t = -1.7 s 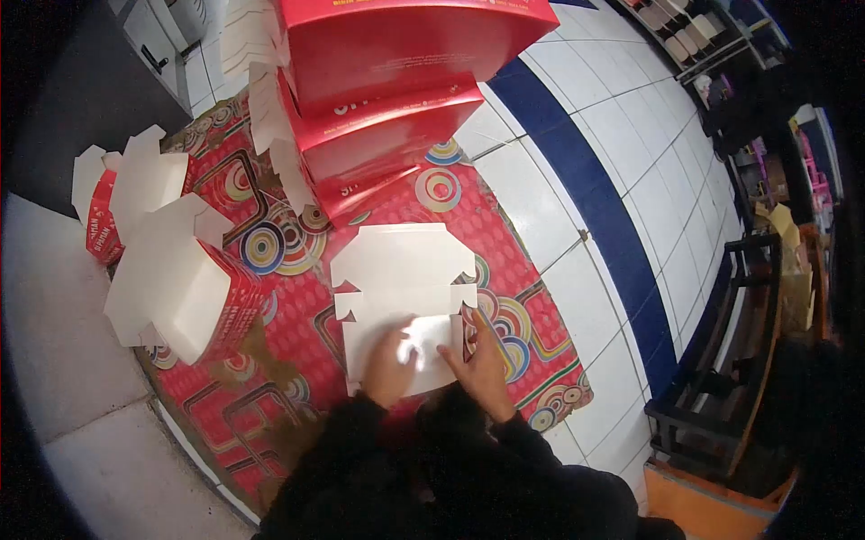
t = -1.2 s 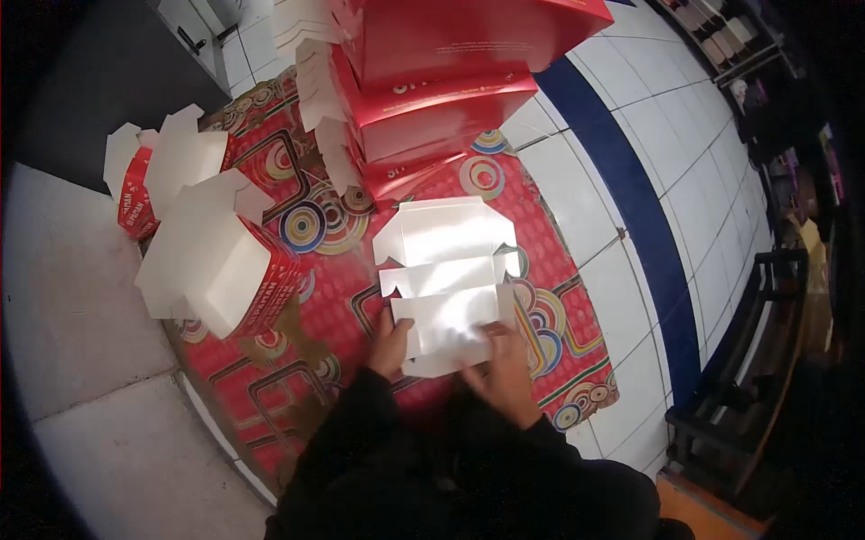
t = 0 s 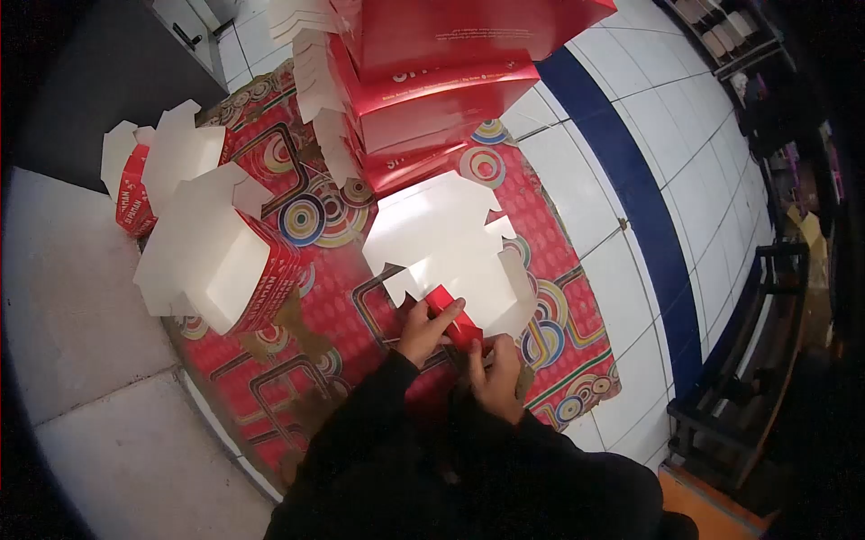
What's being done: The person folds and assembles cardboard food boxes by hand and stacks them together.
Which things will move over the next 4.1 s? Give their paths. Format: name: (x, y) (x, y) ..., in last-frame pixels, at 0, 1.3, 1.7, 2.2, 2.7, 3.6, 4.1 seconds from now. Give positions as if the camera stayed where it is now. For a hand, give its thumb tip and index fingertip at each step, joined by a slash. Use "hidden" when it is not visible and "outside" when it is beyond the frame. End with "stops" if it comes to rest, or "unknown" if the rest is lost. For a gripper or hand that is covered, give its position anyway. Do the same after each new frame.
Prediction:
red and white cardboard food box: (450, 259) (490, 324) (477, 307) (445, 309) (432, 328) (190, 268) (197, 266)
left hand: (461, 304)/(456, 300) (444, 315)/(436, 316) (433, 312)/(422, 309) (497, 314)/(486, 317) (479, 313)/(472, 313) (177, 315)/(181, 307) (190, 311)/(189, 302)
right hand: (472, 347)/(483, 348) (444, 331)/(450, 306) (535, 289)/(540, 280) (508, 296)/(510, 300) (489, 313)/(489, 306) (210, 205)/(219, 197) (214, 220)/(231, 213)

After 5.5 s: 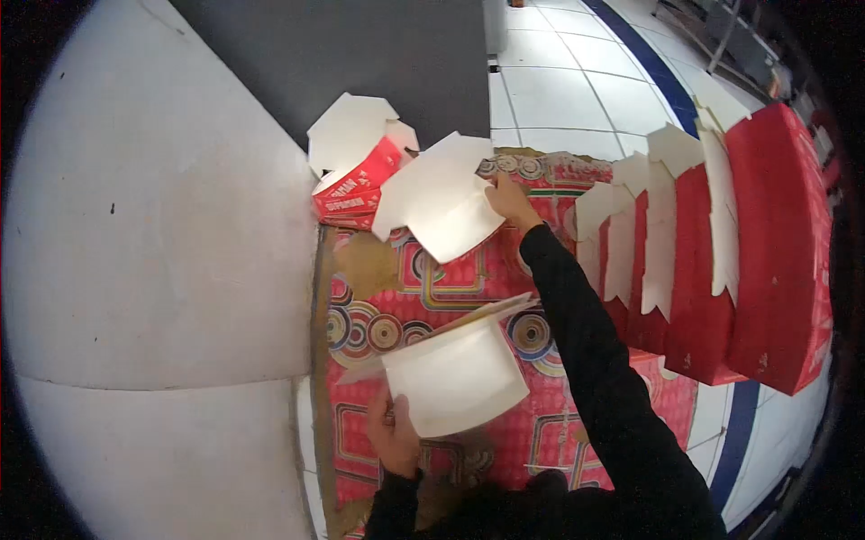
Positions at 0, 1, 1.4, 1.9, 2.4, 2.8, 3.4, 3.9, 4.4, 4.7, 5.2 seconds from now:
red and white cardboard food box: (443, 202) (442, 356) (437, 349) (445, 357) (452, 350) (453, 350) (447, 354) stops
red and white cardboard food box: (357, 148) (357, 148) (357, 148) (357, 148) (357, 148) (357, 148) (357, 148) (352, 141) (356, 231) (478, 332) (567, 453)
red and white cardboard food box: (350, 202) (350, 202) (350, 202) (350, 202) (350, 202) (350, 202) (350, 202) (371, 189) (445, 292) (497, 363) (566, 459)
left hand: (404, 399)/(400, 387) (388, 381)/(376, 356) (385, 381)/(379, 354) (399, 395)/(390, 369) (392, 387)/(384, 363) (389, 386)/(379, 362) (316, 261)/(295, 243) (354, 193)/(341, 183) (382, 399)/(391, 381) (485, 470)/(519, 450) (559, 506)/(580, 490)
right hand: (487, 187)/(491, 179) (506, 351)/(513, 312) (503, 326)/(506, 303) (507, 328)/(502, 308) (502, 338)/(502, 312) (505, 330)/(505, 319) (523, 318)/(522, 324) (516, 332)/(521, 334) (630, 347)/(613, 257) (608, 385)/(601, 305) (628, 451)/(623, 432)

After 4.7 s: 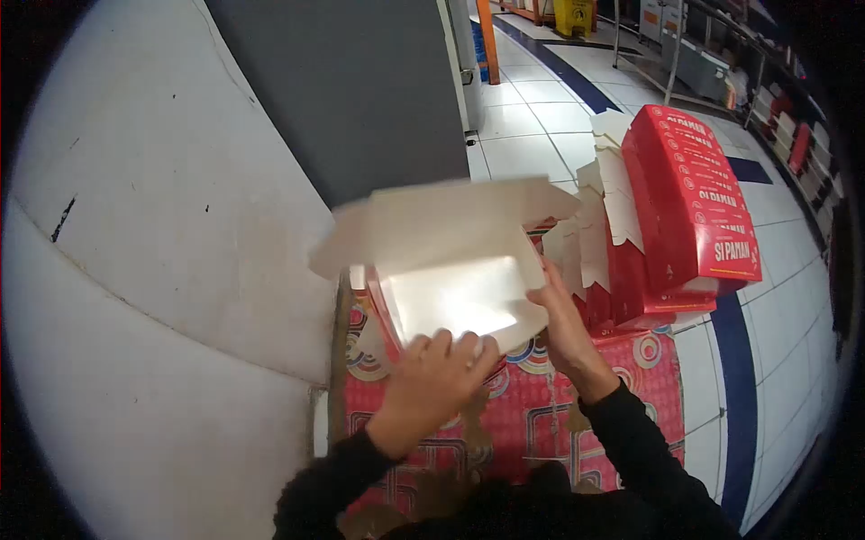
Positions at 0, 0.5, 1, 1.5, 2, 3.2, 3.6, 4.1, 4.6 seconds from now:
red and white cardboard food box: (453, 277) (552, 417) (442, 325) (426, 320) (437, 302) (443, 329) (445, 340) (455, 314) (455, 314)
red and white cardboard food box: (483, 348) (554, 430) (534, 439) stops
left hand: (466, 365)/(485, 340) (556, 474)/(571, 453) (386, 363)/(396, 354) (389, 354)/(395, 349) (398, 370)/(375, 344) (401, 359)/(397, 352) (406, 358)/(407, 345) (375, 371)/(387, 363) (355, 277)/(348, 289)
right hand: (532, 291)/(524, 256) (604, 402)/(599, 393) (503, 298)/(501, 283) (474, 291)/(476, 282) (502, 278)/(499, 274) (484, 303)/(484, 293) (484, 306)/(490, 305) (509, 307)/(516, 302) (569, 449)/(579, 432)

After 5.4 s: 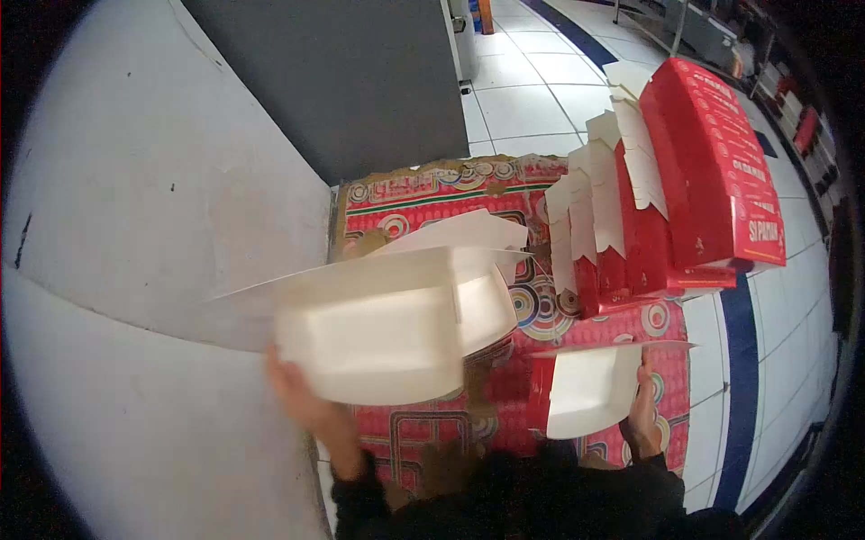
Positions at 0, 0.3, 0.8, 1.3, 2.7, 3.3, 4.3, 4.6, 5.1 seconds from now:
red and white cardboard food box: (591, 387) (595, 334) (446, 276) (435, 281) (412, 303) (434, 346) (434, 293) (437, 264) (416, 279)
red and white cardboard food box: (372, 328) (423, 320) hidden hidden hidden hidden hidden hidden hidden
left hand: (286, 358)/(276, 337) (371, 342)/(362, 318) (388, 334)/(378, 316) (373, 334)/(391, 321) (340, 342)/(366, 319) (345, 357)/(358, 329) (371, 316)/(385, 298) (364, 289)/(394, 283) (362, 310)/(387, 308)
right hand: (641, 367)/(635, 345) (659, 336)/(653, 305) (525, 260)/(517, 244) (514, 268)/(510, 268) (506, 340)/(499, 312) (497, 338)/(500, 315) (513, 256)/(498, 246) (513, 248)/(501, 242) (480, 265)/(482, 243)

